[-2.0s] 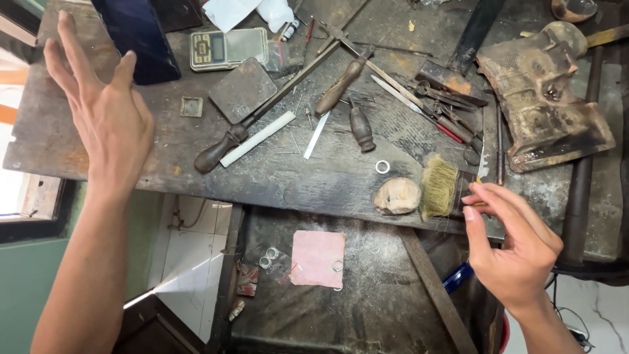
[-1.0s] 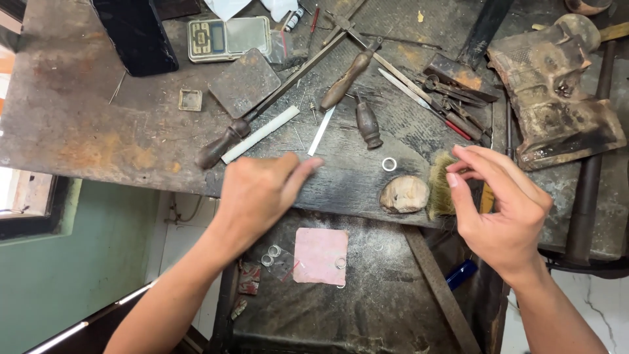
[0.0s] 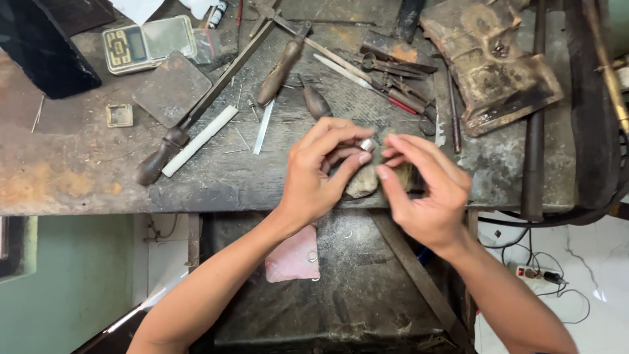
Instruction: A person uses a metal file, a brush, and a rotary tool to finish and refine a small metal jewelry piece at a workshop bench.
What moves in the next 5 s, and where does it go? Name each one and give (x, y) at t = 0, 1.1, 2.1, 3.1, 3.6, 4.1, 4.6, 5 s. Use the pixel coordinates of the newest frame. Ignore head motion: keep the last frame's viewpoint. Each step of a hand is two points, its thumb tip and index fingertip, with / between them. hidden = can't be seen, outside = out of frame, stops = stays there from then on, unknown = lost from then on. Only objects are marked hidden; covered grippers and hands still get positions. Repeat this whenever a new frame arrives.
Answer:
silver ring: (368, 145) (371, 159) (365, 161) (360, 160) stops
left hand: (366, 154)/(369, 133) (335, 171)/(347, 169) (372, 164)/(370, 153) (367, 164)/(366, 145) (367, 166)/(365, 145) (367, 166)/(365, 145) stops
right hand: (383, 162)/(390, 138) (370, 161)/(375, 157) (399, 157)/(391, 157) (403, 172)/(383, 167) (403, 171)/(382, 198) (397, 188)/(387, 215) (393, 175)/(373, 198) (379, 166)/(380, 160)

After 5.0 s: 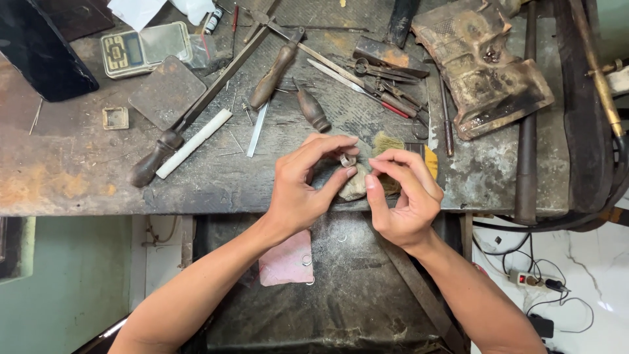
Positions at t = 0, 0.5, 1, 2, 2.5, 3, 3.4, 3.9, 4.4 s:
silver ring: (348, 160) (352, 161) (358, 163) (355, 165) (355, 167) (355, 168) (355, 167) (356, 167) (360, 165)
left hand: (356, 165)/(356, 143) (354, 167)/(352, 132) (356, 170)/(354, 136) (359, 171)/(356, 137) (359, 173)/(356, 139) (360, 173)/(357, 140) (359, 173)/(356, 140) (360, 172)/(357, 140) (360, 168)/(361, 156)

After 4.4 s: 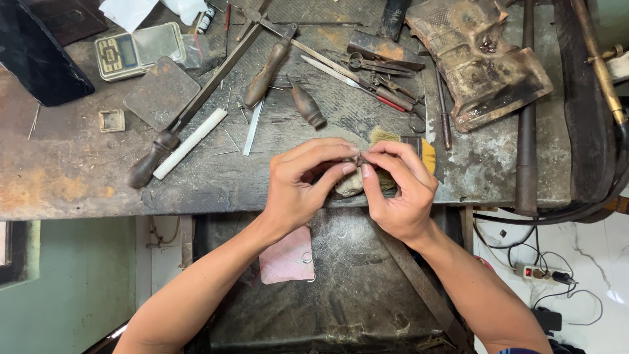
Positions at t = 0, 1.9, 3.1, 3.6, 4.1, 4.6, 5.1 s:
silver ring: (355, 159) (344, 154) (332, 152) (321, 154) stops
rotary tool handpiece: hidden hidden (627, 300) (428, 226) (343, 205) (355, 221) (346, 216)
thin rotary mandrel bit: hidden hidden (577, 348) (354, 232) (291, 217) (304, 247) (299, 237)
left hand: (355, 163)/(356, 150) (352, 161)/(354, 147) (338, 160)/(342, 146) (342, 231)/(347, 191) (306, 218)/(302, 192) (324, 246)/(316, 241) (316, 236)/(315, 233)
right hand: (367, 160)/(363, 155) outside outside (480, 264)/(489, 196) (395, 227)/(377, 210) (378, 100)/(383, 98) (402, 95)/(396, 88)

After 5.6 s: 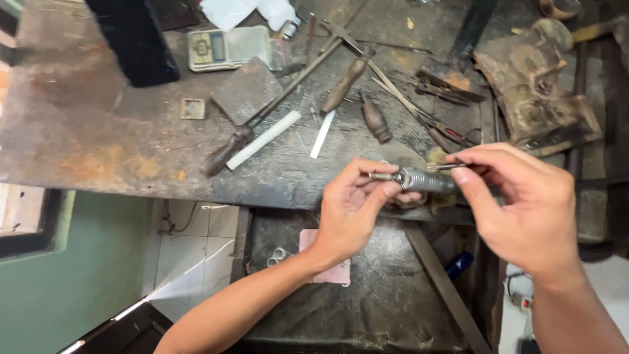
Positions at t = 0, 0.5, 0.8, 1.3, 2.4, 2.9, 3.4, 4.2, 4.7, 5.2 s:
rotary tool handpiece: (426, 181) (401, 184) (397, 188) (390, 187) (402, 209) (447, 178) (448, 181) (444, 187) (439, 191) (414, 188)
metal chuck key: (445, 166) (413, 184) (411, 184) (400, 180) hidden hidden hidden hidden hidden hidden
thin rotary mandrel bit: (378, 176) (374, 185) (375, 191) (368, 190) (364, 206) (317, 156) stops
small burr bit: (313, 115) (313, 115) (313, 115) (313, 115) (313, 115) (313, 115) (345, 137) (412, 184) (412, 186) hidden
left hand: (396, 187)/(397, 173) (384, 186)/(392, 179) (384, 192)/(390, 186) (378, 191)/(383, 184) (374, 204)/(379, 196) (301, 123)/(299, 124) (289, 121)/(304, 90) (405, 180)/(403, 170) (407, 188)/(409, 181) (404, 193)/(409, 180)
right hand: (457, 168)/(457, 160) (416, 192)/(418, 184) (410, 192)/(416, 184) (397, 191)/(395, 178) (411, 211)/(409, 197) (450, 180)/(446, 166) (455, 177)/(448, 167) (430, 195)/(441, 163) (422, 198)/(436, 165) (433, 189)/(422, 172)

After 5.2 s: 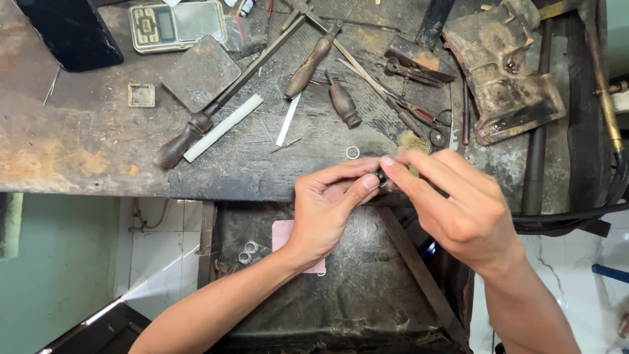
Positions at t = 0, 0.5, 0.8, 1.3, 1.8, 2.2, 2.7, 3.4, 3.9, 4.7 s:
metal chuck key: hidden (400, 159) (397, 189) (389, 172) (391, 170) (387, 168) (394, 176) (393, 152) (389, 163) (392, 176)
left hand: (373, 182)/(378, 168) (373, 182)/(375, 166) (372, 181)/(373, 172) (371, 182)/(373, 167) (369, 183)/(371, 160) (368, 178)/(372, 165) (369, 180)/(369, 165) (368, 173)/(373, 157) (372, 184)/(368, 169) (377, 189)/(365, 189)
right hand: (400, 177)/(389, 160) (447, 187)/(395, 171) (394, 181)/(402, 174) (395, 182)/(415, 186) (412, 179)/(397, 166) (390, 177)/(400, 170) (425, 178)/(391, 152) (445, 183)/(399, 163) (424, 169)/(384, 156) (399, 178)/(417, 185)

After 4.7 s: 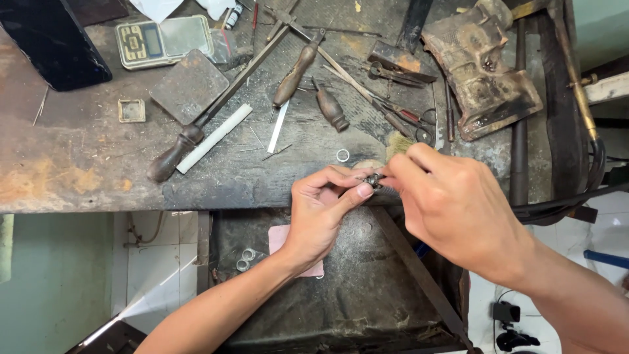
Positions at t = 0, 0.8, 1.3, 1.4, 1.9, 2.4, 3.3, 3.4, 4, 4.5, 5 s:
rotary tool handpiece: (375, 182) (373, 182) (378, 184) (380, 185) (377, 185) (374, 184) (413, 204) (418, 207) (410, 203) (406, 208) (392, 195)
metal chuck key: (382, 177) hidden hidden hidden hidden hidden (398, 215) (399, 217) (399, 210) (396, 213) (391, 202)
left hand: (368, 190)/(357, 191) (365, 188)/(352, 191) (367, 189)/(352, 194) (369, 190)/(355, 194) (368, 190)/(358, 191) (369, 192)/(360, 186) (381, 207)/(366, 210) (385, 210)/(373, 211) (385, 206)/(368, 213) (385, 211)/(370, 217) (377, 200)/(365, 199)
right hand: (389, 178)/(406, 184) (389, 190)/(393, 201) (384, 193)/(407, 208) (391, 198)/(401, 208) (390, 192)/(391, 188) (389, 190)/(384, 185) (392, 215)/(401, 211) (397, 220)/(404, 210) (401, 206)/(404, 213) (397, 211)/(402, 216) (396, 200)/(401, 202)

